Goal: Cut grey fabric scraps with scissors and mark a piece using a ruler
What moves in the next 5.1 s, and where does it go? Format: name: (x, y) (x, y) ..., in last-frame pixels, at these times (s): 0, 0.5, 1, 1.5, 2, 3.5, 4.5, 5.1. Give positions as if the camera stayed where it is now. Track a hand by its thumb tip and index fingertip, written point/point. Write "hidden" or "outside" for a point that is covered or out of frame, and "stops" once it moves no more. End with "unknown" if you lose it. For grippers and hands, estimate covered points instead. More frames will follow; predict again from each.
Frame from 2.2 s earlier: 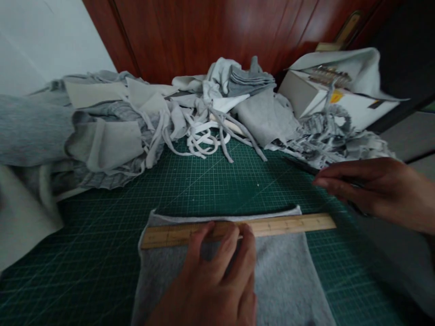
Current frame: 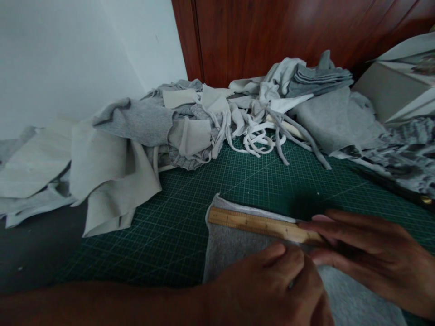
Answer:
wooden ruler: (299, 235) (299, 233) (295, 234) (291, 235) (290, 234) (289, 233) (274, 226) (274, 225)
pink tailor's chalk: (322, 218) (317, 216) (311, 215) (305, 214) (304, 214) (322, 217) (428, 161) (420, 164)
left hand: (327, 299)/(308, 281) outside/(355, 311) outside/(358, 319) outside/(354, 309) outside/(344, 298) (313, 274)/(312, 246) (296, 278)/(313, 251) (298, 278)/(313, 252)
right hand: (322, 248)/(304, 231) (320, 239)/(298, 235) unknown

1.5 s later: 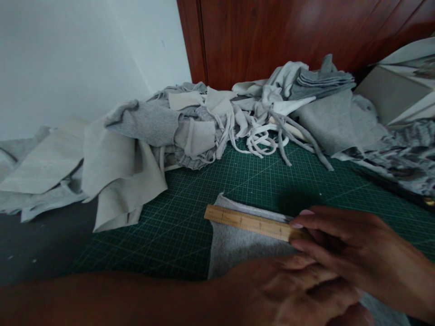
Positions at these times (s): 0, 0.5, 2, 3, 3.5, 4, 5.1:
wooden ruler: (294, 234) (293, 232) (292, 232) (277, 225) (277, 224) (274, 224) (294, 237)
pink tailor's chalk: (307, 213) (307, 214) (325, 217) (430, 163) (421, 165) (341, 197) (208, 217)
left hand: outside/(357, 308) (351, 323)/(346, 297) (316, 272)/(314, 245) (299, 277)/(315, 250) (300, 276)/(315, 251) (311, 286)/(312, 251) (316, 295)/(301, 269)
right hand: (298, 239)/(289, 234) (302, 237)/(290, 240) (329, 256)/(309, 233) (425, 168)/(421, 165) (392, 182)/(383, 178) (326, 220)/(330, 223) (189, 221)/(211, 231)

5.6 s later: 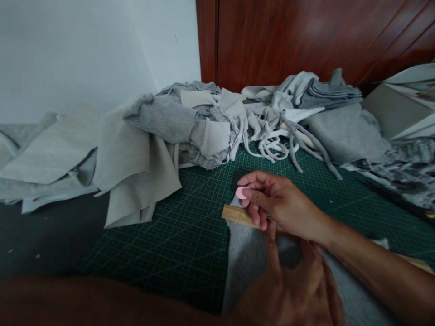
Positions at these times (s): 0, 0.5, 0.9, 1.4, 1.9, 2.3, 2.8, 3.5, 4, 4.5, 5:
pink tailor's chalk: (243, 193) (239, 200) (235, 199) (240, 206) (258, 209) (261, 209) (264, 210) (241, 203) (277, 196) (281, 206) (283, 204)
left hand: (318, 290)/(324, 264) (319, 286)/(322, 266) (319, 295)/(321, 275) (344, 308)/(321, 289) (348, 311)/(323, 288) (336, 314)/(316, 285) (338, 314)/(314, 284) (344, 320)/(316, 285) (338, 313)/(318, 272) (335, 312)/(318, 273) (330, 311)/(320, 272)
right hand: (236, 191)/(239, 193) (241, 202)/(238, 210) (238, 202)/(234, 209) (250, 205)/(243, 217) (262, 208)/(255, 218) (269, 207)/(260, 217) (275, 210)/(266, 222) (247, 201)/(245, 211) (280, 196)/(278, 203) (283, 207)/(286, 212) (282, 205)/(287, 211)

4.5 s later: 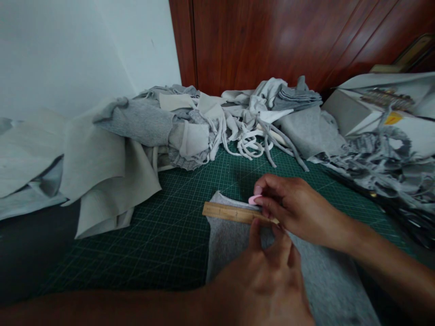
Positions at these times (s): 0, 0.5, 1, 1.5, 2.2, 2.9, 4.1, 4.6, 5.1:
wooden ruler: (275, 222) (275, 221) (276, 221) (275, 222) (273, 221) (267, 219) (270, 217) (267, 217) (267, 217)
pink tailor's chalk: (255, 199) (256, 197) (249, 204) (246, 205) (270, 209) (293, 212) (344, 217) (340, 208) (286, 203)
left hand: (302, 286)/(290, 256) (300, 286)/(292, 255) (303, 285)/(290, 260) (306, 287)/(293, 261) (304, 289)/(295, 247) (301, 294)/(294, 248) (312, 287)/(297, 235) (276, 283)/(290, 230) (279, 283)/(293, 231)
right hand: (257, 200)/(259, 204) (255, 198)/(259, 203) (253, 204)/(254, 211) (250, 204)/(249, 212) (274, 206)/(271, 215) (304, 209)/(298, 219) (353, 216)/(347, 224) (344, 207)/(341, 211) (288, 205)/(285, 209)

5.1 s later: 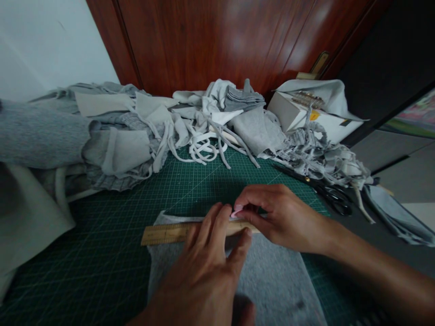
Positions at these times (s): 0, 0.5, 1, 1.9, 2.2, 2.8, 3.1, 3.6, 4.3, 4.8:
wooden ruler: (224, 228) (227, 229) (229, 229) (229, 229) (228, 229) (227, 227) (228, 227) (231, 224) (234, 214) (264, 272)
pink tailor's chalk: (236, 212) (238, 218) (225, 216) (201, 217) (240, 217) (290, 212) (301, 204) (312, 292) (313, 277) hidden
left hand: (240, 300)/(249, 237) (250, 296)/(247, 237) (256, 294)/(243, 239) (258, 294)/(241, 242) (259, 294)/(240, 239) (255, 291)/(240, 237) (253, 280)/(244, 238) (235, 231)/(235, 231) (241, 216)/(237, 219) (292, 232)/(285, 244)
right hand: (238, 213)/(236, 219) (238, 216)/(242, 219) (227, 214)/(229, 223) (204, 218)/(204, 227) (243, 213)/(243, 224) (295, 207)/(292, 218) (303, 202)/(304, 209) (320, 305)/(309, 305) (326, 291)/(310, 291) (318, 267)/(304, 272)

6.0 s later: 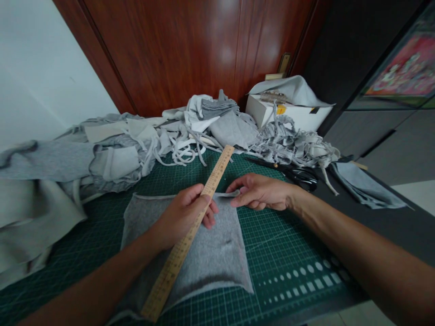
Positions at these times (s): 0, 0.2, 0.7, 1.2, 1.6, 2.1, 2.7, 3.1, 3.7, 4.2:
wooden ruler: (194, 223) (194, 223) (204, 232) (207, 236) (208, 238) (209, 243) (219, 239) (216, 239) (216, 239) (218, 235)
rectangular grey fabric piece: (186, 244) (185, 245) (185, 243) (182, 235) (185, 237) stops
left hand: (213, 195)/(215, 207) (214, 197)/(215, 208) (219, 205)/(212, 224) (216, 206)/(212, 219) (217, 206)/(214, 219) (215, 213)/(212, 226) (226, 208)/(228, 209) (227, 207)/(234, 193) (224, 208)/(230, 193) (220, 202)/(229, 192)
right hand: (229, 208)/(229, 198) (232, 210)/(232, 201) (236, 185)/(239, 189) (229, 235)/(235, 203) (217, 200)/(232, 197) (231, 216)/(249, 218) (239, 214)/(234, 204) (242, 217)/(241, 205) (239, 187)/(238, 198) (233, 227)/(233, 228)

